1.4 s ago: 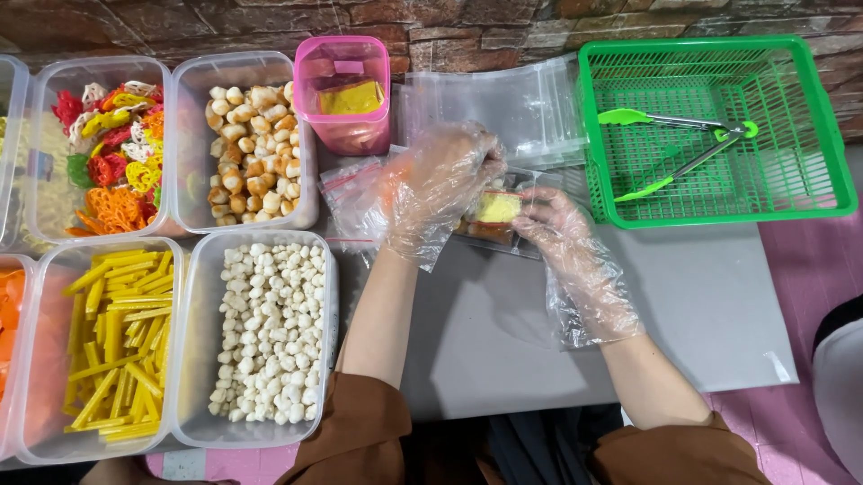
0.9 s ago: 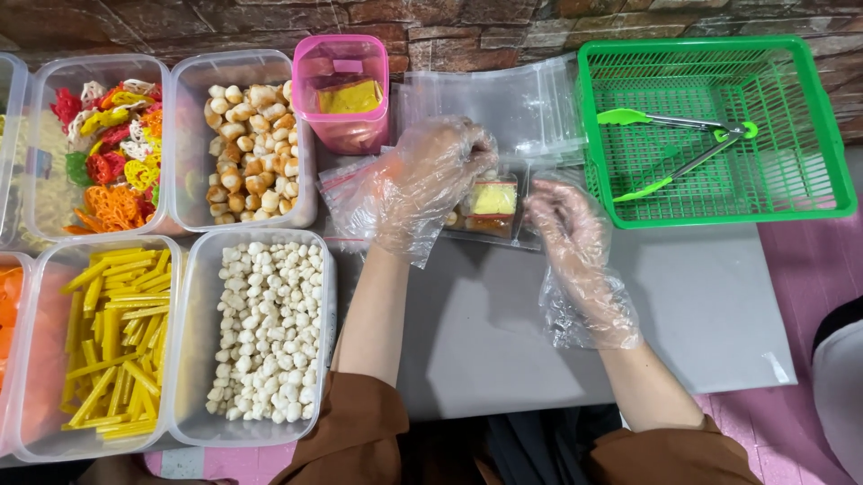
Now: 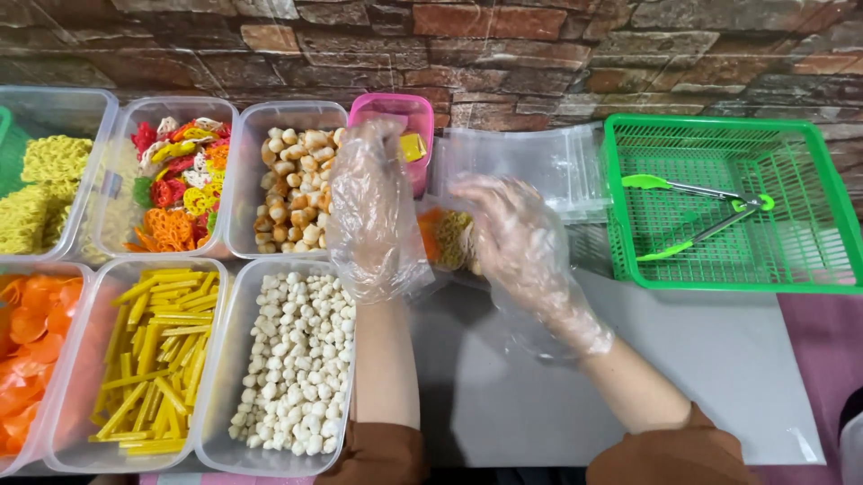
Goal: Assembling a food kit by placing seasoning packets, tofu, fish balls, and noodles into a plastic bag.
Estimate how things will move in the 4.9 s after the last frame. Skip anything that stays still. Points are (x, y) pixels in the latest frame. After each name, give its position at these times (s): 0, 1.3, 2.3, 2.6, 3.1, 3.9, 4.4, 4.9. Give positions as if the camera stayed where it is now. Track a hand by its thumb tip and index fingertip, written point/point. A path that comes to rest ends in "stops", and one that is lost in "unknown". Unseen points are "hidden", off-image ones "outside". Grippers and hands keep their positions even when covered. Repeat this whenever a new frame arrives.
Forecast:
yellow oil sachet: (411, 145) (502, 179) (540, 185) (546, 183) (558, 202) (547, 195) (532, 183) (539, 178)
left hand: (438, 161)/(428, 157) (373, 151)/(376, 141) (536, 179)/(529, 183) (534, 181)/(529, 181) (577, 168)/(558, 189) (560, 166)/(554, 168) (542, 168)/(533, 150) (545, 168)/(538, 161)
right hand: (482, 213)/(448, 193) (497, 176)/(495, 155) (542, 209)/(547, 174) (541, 214)/(546, 179) (563, 177)/(566, 159) (551, 183)/(558, 154) (542, 178)/(545, 167) (548, 172)/(553, 149)

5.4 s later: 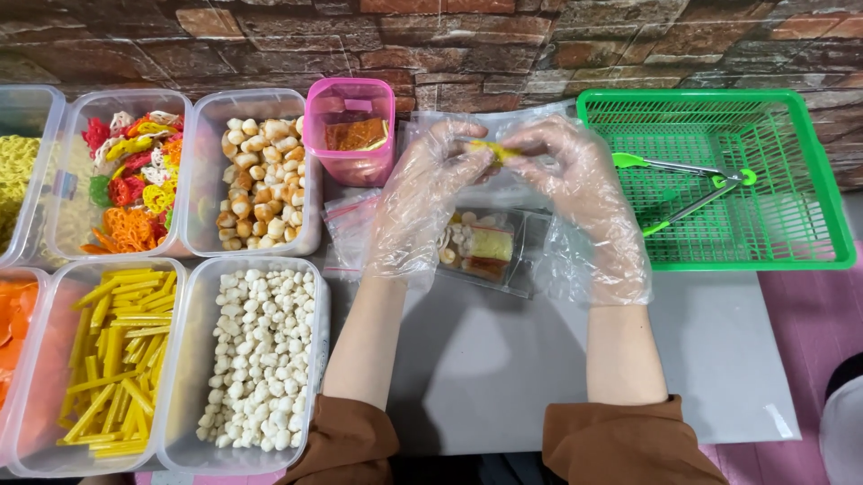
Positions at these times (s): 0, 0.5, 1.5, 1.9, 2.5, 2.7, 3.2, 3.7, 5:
clear plastic pouch of food: (462, 242) (462, 242) (456, 227) (451, 217) (506, 215) (517, 242) (488, 249) (485, 249) (497, 249)
yellow oil sachet: (491, 151) (531, 162) (532, 203) (490, 191) hidden hidden hidden hidden hidden
pale yellow seasoning packet: (491, 244) (491, 244) (476, 211) (467, 198) (522, 192) (535, 205) (501, 221) (497, 220) (508, 215)
left hand: (485, 155)/(476, 131) (481, 195)/(494, 161) (481, 154)/(494, 153) (470, 136)/(479, 142) (506, 168)/(506, 175) (516, 174)/(511, 179) (523, 190)/(514, 195) (512, 184)/(499, 186) (509, 172)/(502, 175)
right hand: (504, 163)/(504, 137) (528, 173)/(527, 155) (541, 215)/(544, 191) (515, 201)/(496, 189) (548, 178)/(549, 144) (562, 180)/(561, 165) (537, 188)/(526, 191) (526, 197)/(525, 165) (547, 198)/(543, 190)

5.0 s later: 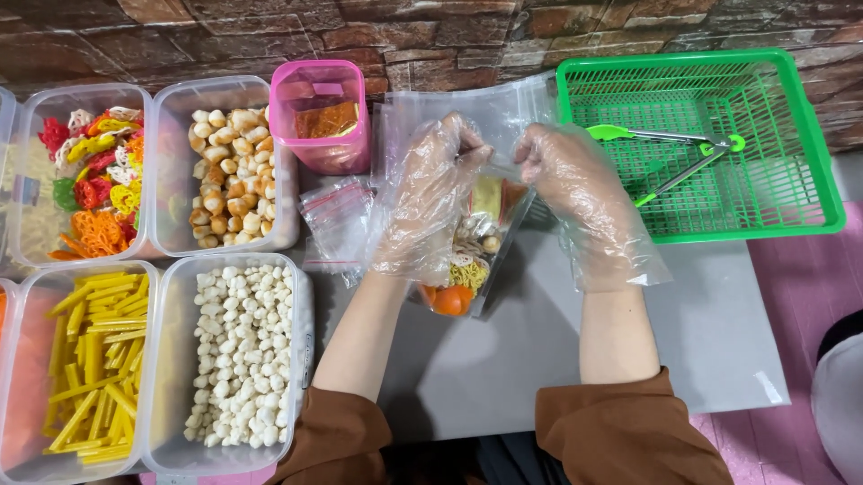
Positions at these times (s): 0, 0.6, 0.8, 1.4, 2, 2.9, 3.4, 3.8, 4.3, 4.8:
pale yellow seasoning packet: (485, 197) (472, 188) (475, 190) (479, 190) (484, 180) (495, 184) (493, 183) (495, 183) (494, 179) (491, 187)
left hand: (484, 151)/(476, 155) (471, 143)/(464, 145) (480, 147)/(468, 150) (478, 142)/(473, 145) (465, 143)/(456, 144) (477, 138)/(469, 149) (479, 139)/(471, 141) (475, 142)/(470, 141) (475, 139)/(475, 141) (471, 146)/(465, 148)
right hand: (527, 176)/(522, 168) (501, 166)/(504, 147) (499, 172)/(501, 152) (497, 164)/(492, 146) (502, 155)/(498, 141) (503, 153)/(502, 145) (497, 148)/(494, 128) (486, 149)/(483, 131) (485, 143)/(484, 122) (487, 147)/(480, 130)

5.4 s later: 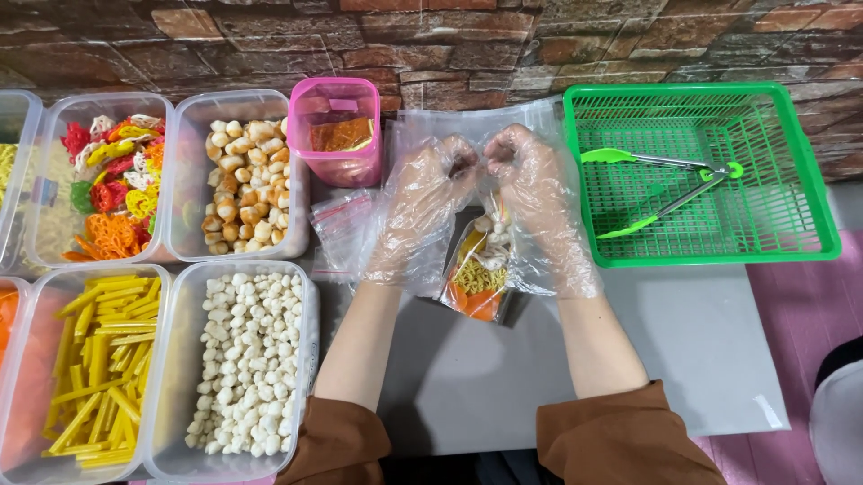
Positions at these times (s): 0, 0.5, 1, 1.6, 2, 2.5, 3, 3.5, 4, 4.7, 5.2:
clear plastic pouch of food: (485, 242) (483, 242) (485, 234) (485, 237) (488, 230) (488, 227) (483, 223) (482, 223) (484, 238) (479, 250) (462, 257)
left hand: (487, 165)/(486, 154) (467, 166)/(465, 159) (466, 166)/(462, 157) (491, 161)/(476, 168) (481, 152)/(478, 161) (474, 156)/(471, 162) (464, 152)/(460, 162) (467, 149)/(461, 160) (488, 154)/(484, 154) (485, 186)/(477, 180) (457, 195)/(451, 183)
right hand: (486, 168)/(484, 155) (486, 163)/(481, 147) (510, 151)/(513, 131) (508, 174)/(502, 150) (525, 179)/(524, 152) (523, 170)/(523, 146) (534, 171)/(535, 147) (528, 165)/(525, 135) (492, 175)/(484, 136) (496, 180)/(488, 164) (464, 184)/(458, 170)

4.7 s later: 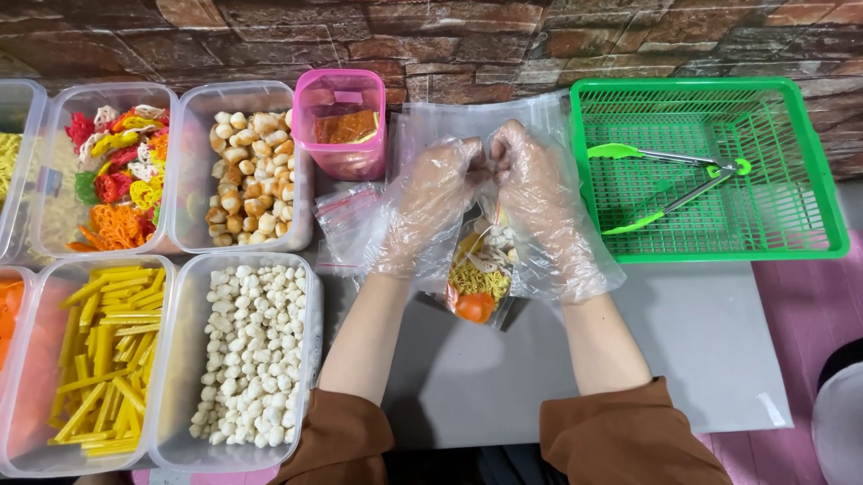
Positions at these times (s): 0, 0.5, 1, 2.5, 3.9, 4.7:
clear plastic pouch of food: (483, 245) (465, 252) (471, 248) (472, 246) (470, 247) (468, 238)
left hand: (490, 181)/(481, 175) (461, 190)/(455, 178) (472, 195)/(464, 187) (473, 176)/(465, 171) (470, 176)/(459, 176) (460, 167)/(458, 169)
right hand: (501, 175)/(493, 159) (468, 179)/(463, 165) (467, 171)/(455, 157) (468, 176)/(454, 160) (468, 170)/(453, 161) (489, 178)/(480, 158)

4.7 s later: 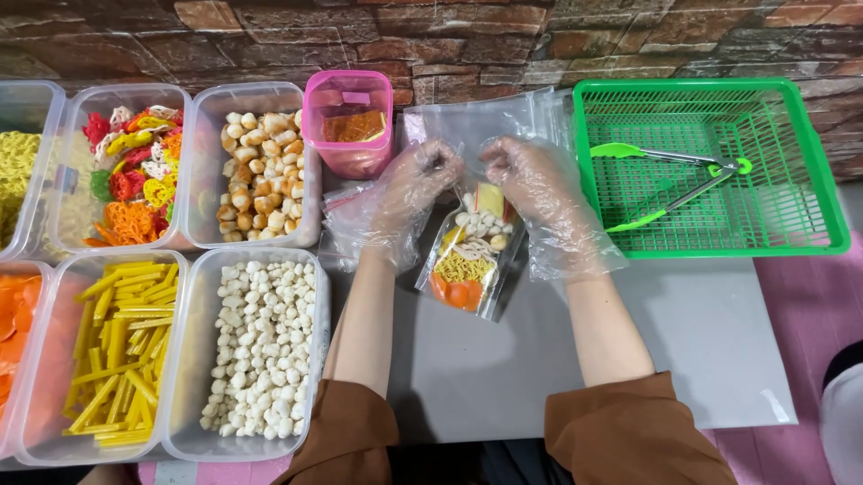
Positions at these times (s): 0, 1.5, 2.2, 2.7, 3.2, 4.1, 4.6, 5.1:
clear plastic pouch of food: (473, 234) (483, 199) (478, 176) (473, 179) (474, 184) (459, 180) (491, 170) (490, 175)
pale yellow seasoning packet: (489, 199) (494, 165) (480, 136) (475, 140) (473, 149) (455, 145) (483, 137) (485, 140)
left hand: (466, 165)/(464, 167) (478, 178)/(463, 186) (441, 146)/(449, 169) (440, 155)/(446, 165) (448, 148)/(459, 163) (427, 132)/(443, 142) (447, 168)/(440, 147) (496, 231)/(489, 177)
right hand: (494, 175)/(486, 156) (530, 149)/(534, 131) (537, 118)/(548, 100) (509, 119)/(506, 135) (520, 132)/(520, 135) (533, 205)/(518, 159) (534, 208)/(540, 175) (522, 208)/(530, 197)

